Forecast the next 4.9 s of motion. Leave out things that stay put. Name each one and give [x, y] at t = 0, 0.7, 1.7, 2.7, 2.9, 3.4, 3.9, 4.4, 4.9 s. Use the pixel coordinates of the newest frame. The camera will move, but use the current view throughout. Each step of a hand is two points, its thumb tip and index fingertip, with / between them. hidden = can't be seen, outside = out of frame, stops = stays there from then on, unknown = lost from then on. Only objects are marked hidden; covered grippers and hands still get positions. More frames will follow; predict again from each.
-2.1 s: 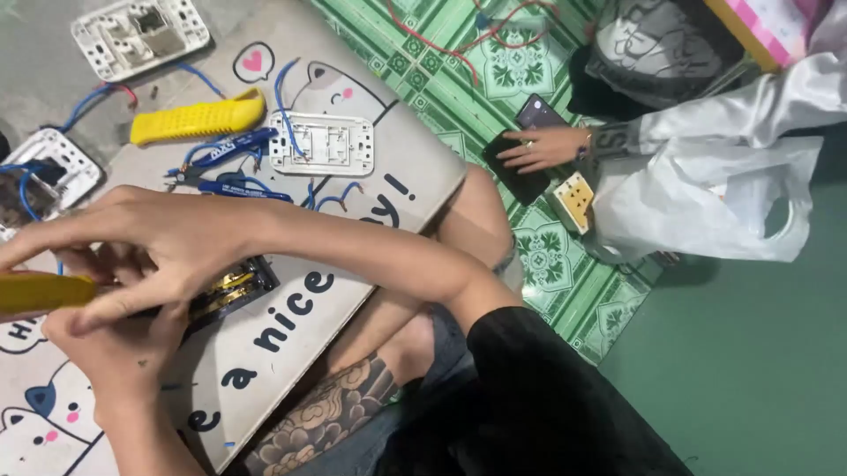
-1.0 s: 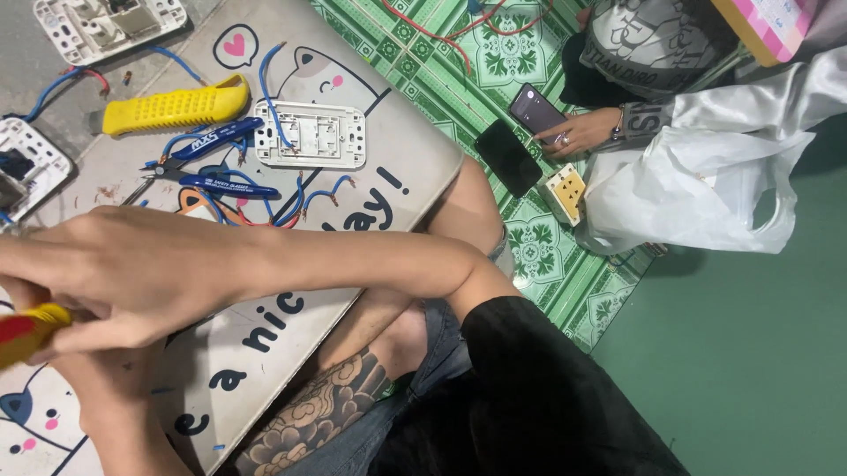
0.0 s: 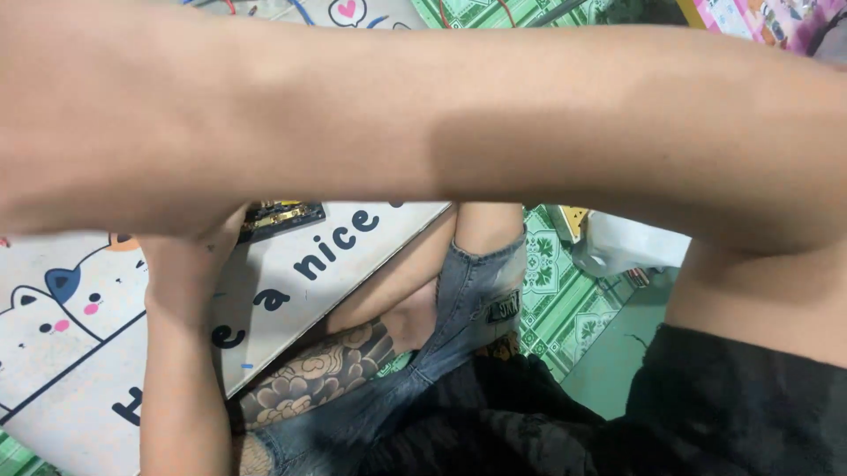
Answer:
yellow and red screwdriver: hidden hidden hidden [159, 228] [174, 217] [166, 223] [158, 228] stops
left hand: [185, 214]/[165, 189] [242, 204]/[209, 171] [239, 209]/[210, 216] [227, 202]/[216, 191] [226, 204]/[222, 186] [227, 199]/[220, 199] [232, 197]/[225, 199] [232, 193]/[221, 183] [238, 191]/[232, 180]
right hand: [115, 171]/[131, 203] [72, 245]/[25, 205] [147, 209]/[131, 206] [188, 197]/[192, 185] [194, 207]/[169, 168] [172, 222]/[143, 223] [191, 195]/[136, 182] [134, 227]/[101, 237] [148, 209]/[176, 191]

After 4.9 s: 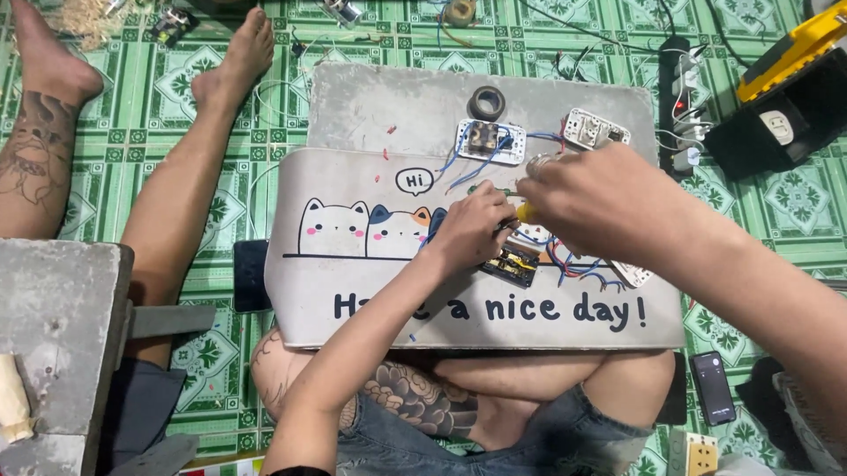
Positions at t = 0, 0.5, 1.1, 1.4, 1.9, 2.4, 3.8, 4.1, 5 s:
yellow and red screwdriver: [524, 212] [525, 206] [537, 201] [551, 199] [579, 228] [564, 196] [514, 293] [500, 290] [518, 268]
small black electrical switch block: hidden hidden [500, 231] [497, 227] [503, 234] [496, 222] [474, 296] [475, 293] [470, 278]
left hand: [510, 229]/[511, 221] [506, 227]/[509, 225] [509, 231]/[507, 214] [506, 233]/[516, 205] [511, 235]/[535, 197] [514, 236]/[513, 201] [491, 315]/[486, 284] [487, 309]/[487, 275] [473, 289]/[476, 264]
right hand: [532, 204]/[550, 205] [524, 192]/[548, 177] [525, 220]/[521, 184] [533, 218]/[537, 189] [544, 228]/[585, 214] [612, 203]/[533, 177] [527, 307]/[519, 287] [554, 295]/[533, 290] [515, 291]/[537, 275]

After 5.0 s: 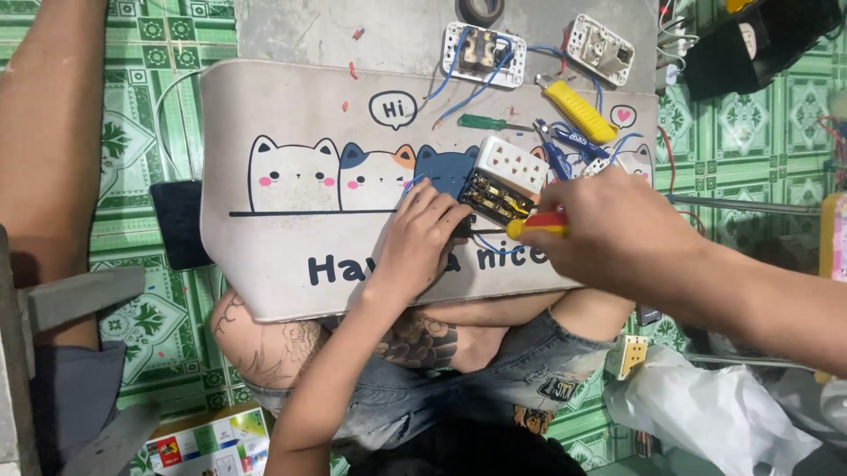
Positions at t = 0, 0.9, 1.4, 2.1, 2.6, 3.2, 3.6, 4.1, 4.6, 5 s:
yellow and red screwdriver: [529, 226] [519, 236] [512, 241] [504, 239] [499, 238] [509, 239] [532, 223] [527, 222] [517, 217] [554, 212]
right hand: [529, 255]/[548, 233] [540, 238]/[539, 241] [540, 230]/[535, 224] [539, 241]/[548, 253] [540, 241]/[548, 247] [529, 237]/[547, 250] [561, 225]/[584, 236] [575, 218]/[574, 232] [524, 222]/[518, 195] [549, 227]/[533, 216]

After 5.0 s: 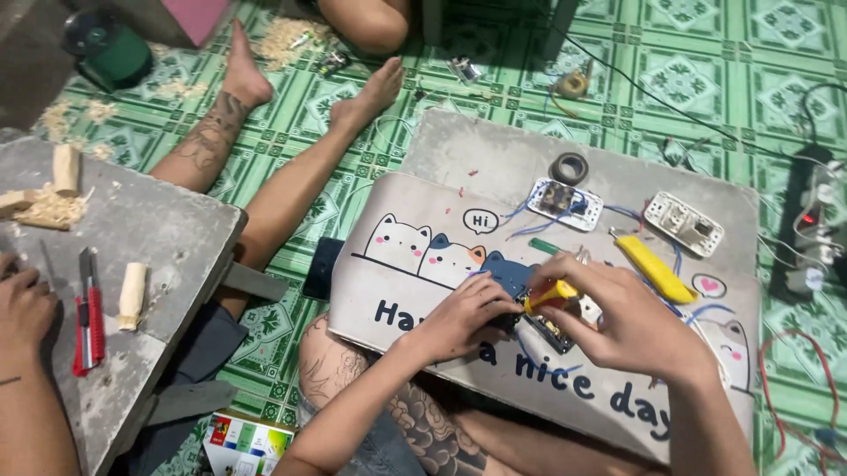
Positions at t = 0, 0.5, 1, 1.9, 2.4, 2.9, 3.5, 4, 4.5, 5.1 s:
yellow and red screwdriver: [551, 296] [549, 296] [525, 306] [530, 316] [525, 313] [520, 311] [557, 314] outside [611, 369] [645, 393]
left hand: [500, 335]/[521, 308] [513, 336]/[515, 298] [514, 345]/[507, 320] [507, 334]/[514, 313] [508, 334]/[513, 310] [506, 332]/[509, 310] [505, 331]/[522, 310] [505, 341]/[518, 306] [503, 334]/[519, 305] [467, 307]/[476, 303]
right hand: [545, 309]/[531, 293] [547, 310]/[548, 288] [521, 339]/[514, 333] [548, 339]/[503, 284] [488, 339]/[463, 296] [525, 313]/[489, 258] [518, 306]/[545, 263] [716, 437]/[743, 445] [571, 357]/[592, 351] [578, 365]/[577, 358]

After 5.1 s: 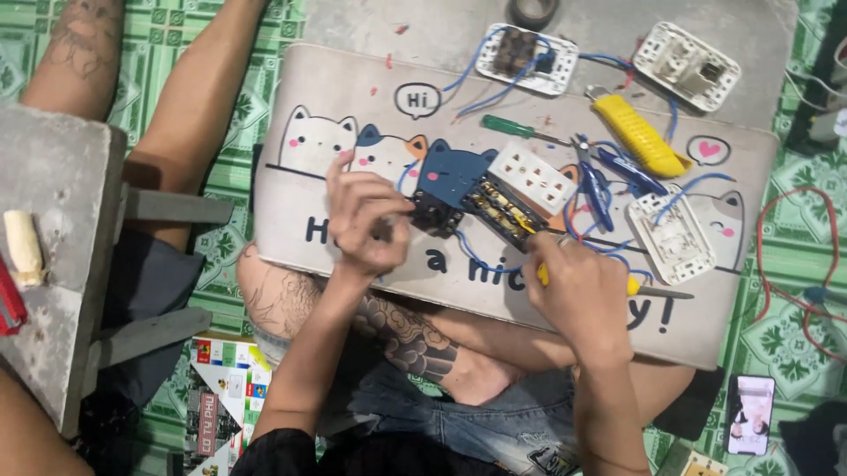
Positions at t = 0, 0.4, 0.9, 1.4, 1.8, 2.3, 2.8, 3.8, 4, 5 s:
yellow and red screwdriver: [611, 283] [592, 284] [611, 305] [581, 330] [531, 341] [562, 358] [600, 441] [541, 461] [553, 473] [495, 409]
short blue wire: [404, 177] [404, 177] [401, 171] [388, 239] [421, 271] [430, 334] [438, 399] [450, 382] [453, 396] [417, 339]
left hand: [403, 212]/[413, 206] [364, 190]/[379, 194] [393, 169]/[392, 170] [372, 235]/[370, 211] [408, 275]/[398, 256] [423, 327]/[411, 318] [399, 388]/[396, 369] [386, 366]/[392, 374] [383, 377]/[385, 393] [367, 327]/[379, 329]
right hand: [540, 260]/[538, 252] [497, 268]/[513, 267] [503, 293]/[522, 284] [520, 300]/[522, 305] [473, 310]/[474, 311] [482, 376]/[477, 358] [487, 426]/[496, 432] [500, 419]/[497, 423] [494, 435]/[499, 442] [450, 385]/[460, 385]

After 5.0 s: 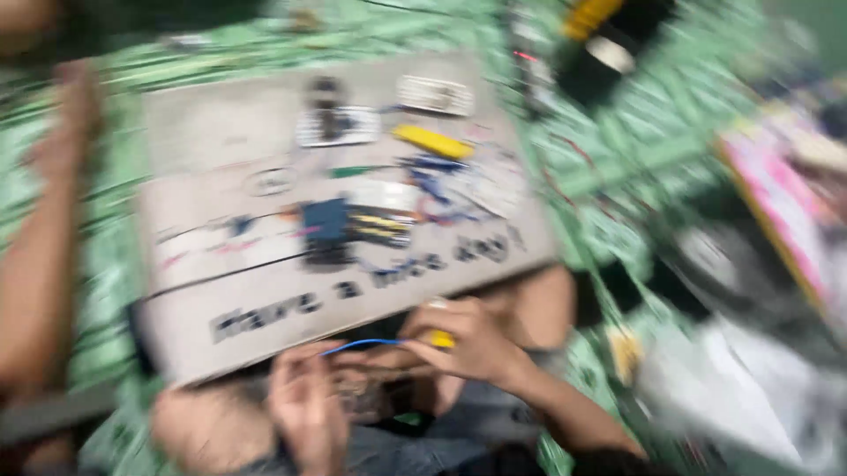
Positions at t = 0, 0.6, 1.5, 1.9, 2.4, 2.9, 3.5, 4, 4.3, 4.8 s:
yellow and red screwdriver: [441, 340] [523, 303] [478, 283] [474, 271] [430, 285] [458, 284] [400, 254] [408, 259] [403, 254] [441, 242]
small black electrical switch block: [326, 251] [326, 251] [326, 251] [325, 252] [324, 254] [323, 255] [308, 262] [324, 259] [326, 260] [323, 266]
short blue wire: [363, 342] [378, 321] [383, 290] [371, 230] hidden hidden hidden hidden hidden hidden
left hand: [316, 355]/[328, 355] [334, 339]/[327, 344] [339, 306]/[327, 318] [338, 254]/[328, 255] [361, 255]/[350, 245] [355, 258]/[336, 225] [347, 260]/[325, 228] [363, 267]/[342, 238] [365, 261]/[350, 245] [360, 273]/[348, 243]
right hand: [401, 343]/[408, 342] [435, 316]/[441, 303] [431, 281]/[437, 289] [412, 262]/[428, 218] [409, 252]/[387, 258] [429, 262]/[418, 265] [382, 231]/[365, 245] [379, 232]/[367, 238] [380, 235]/[364, 241] [367, 245]/[358, 246]

